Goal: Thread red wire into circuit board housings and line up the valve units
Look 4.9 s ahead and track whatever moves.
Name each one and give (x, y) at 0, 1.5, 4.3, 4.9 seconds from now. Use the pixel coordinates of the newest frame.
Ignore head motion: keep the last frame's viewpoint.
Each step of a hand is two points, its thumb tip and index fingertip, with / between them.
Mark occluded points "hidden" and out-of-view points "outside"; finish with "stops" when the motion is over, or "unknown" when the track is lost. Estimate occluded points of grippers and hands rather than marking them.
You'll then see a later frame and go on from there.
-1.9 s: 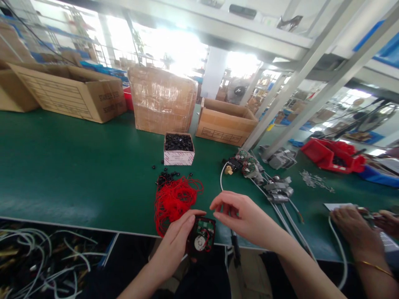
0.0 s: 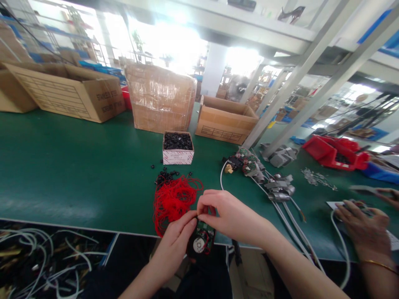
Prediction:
black valve unit with circuit board and white cable: (202, 238) (203, 233) (211, 236) (221, 235)
left hand: (197, 218)/(206, 216) (200, 246)/(200, 205) (221, 253)/(219, 221) (218, 247)/(224, 219)
right hand: (203, 217)/(202, 220) (210, 249)/(208, 221) unknown

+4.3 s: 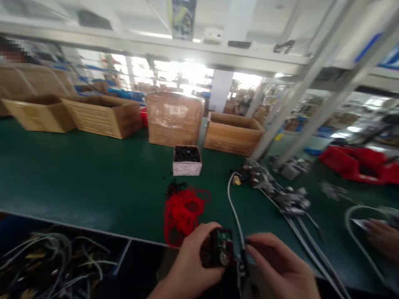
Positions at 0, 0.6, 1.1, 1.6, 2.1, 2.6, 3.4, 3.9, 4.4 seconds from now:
black valve unit with circuit board and white cable: (219, 248) (230, 247) (230, 247) (232, 247) (231, 246) (224, 241) (220, 242) (242, 240) (260, 187)
left hand: (229, 267)/(227, 233) (227, 261)/(232, 231) (228, 259)/(233, 232) (229, 257)/(234, 231) (228, 256)/(232, 229) (227, 258)/(224, 226) (224, 265)/(216, 226) (242, 246)/(229, 223) (230, 246)/(230, 251)

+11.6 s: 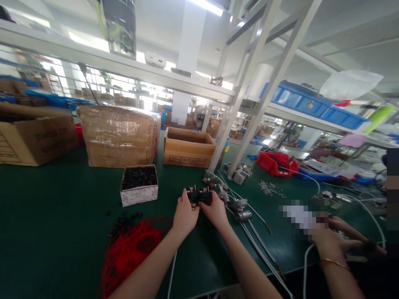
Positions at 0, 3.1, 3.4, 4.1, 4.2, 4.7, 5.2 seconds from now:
left hand: (194, 207)/(185, 189) outside unknown

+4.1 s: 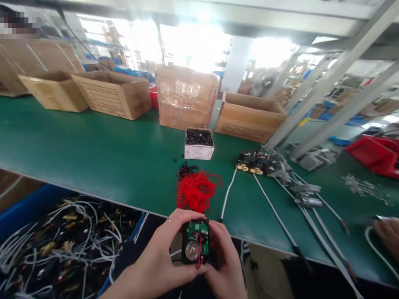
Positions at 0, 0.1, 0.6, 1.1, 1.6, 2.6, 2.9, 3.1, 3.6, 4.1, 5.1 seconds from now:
black valve unit with circuit board and white cable: (196, 242) (203, 240) (202, 232) (196, 230) (206, 241) (216, 234) (213, 242) (206, 233) (209, 221) (209, 217) (210, 216)
left hand: (196, 264)/(201, 220) (207, 270)/(210, 219) (202, 258)/(202, 209) (200, 247)/(203, 209) (206, 280)/(211, 214) (221, 258)/(219, 217) (213, 264)/(217, 224) (210, 262)/(210, 216) (212, 245)/(211, 203) (212, 245)/(211, 200) (200, 211)/(210, 199)
right hand: (201, 255)/(202, 224) (210, 249)/(209, 224) (203, 241)/(204, 222) (196, 238)/(202, 219) (212, 239)/(198, 227) (222, 176)/(218, 170) (198, 184)/(191, 170) (199, 189)/(192, 185) (196, 165)/(191, 163) (192, 154)/(191, 156) (216, 205)/(213, 209)

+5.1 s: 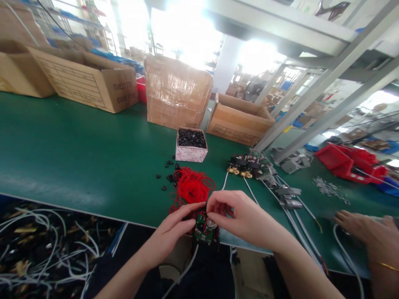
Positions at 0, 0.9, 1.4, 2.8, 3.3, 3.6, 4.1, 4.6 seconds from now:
left hand: (196, 223)/(206, 208) (208, 229)/(210, 207) (208, 210)/(211, 209) (206, 214)/(207, 207) (203, 214)/(207, 213) (199, 219)/(205, 209) (201, 247)/(207, 210) (199, 246)/(207, 208)
right hand: (213, 215)/(211, 220) (226, 214)/(226, 221) (219, 218)/(220, 226) (215, 215)/(217, 220) (221, 232)/(220, 224) (214, 241)/(211, 226) (208, 251)/(209, 228) (213, 253)/(211, 224)

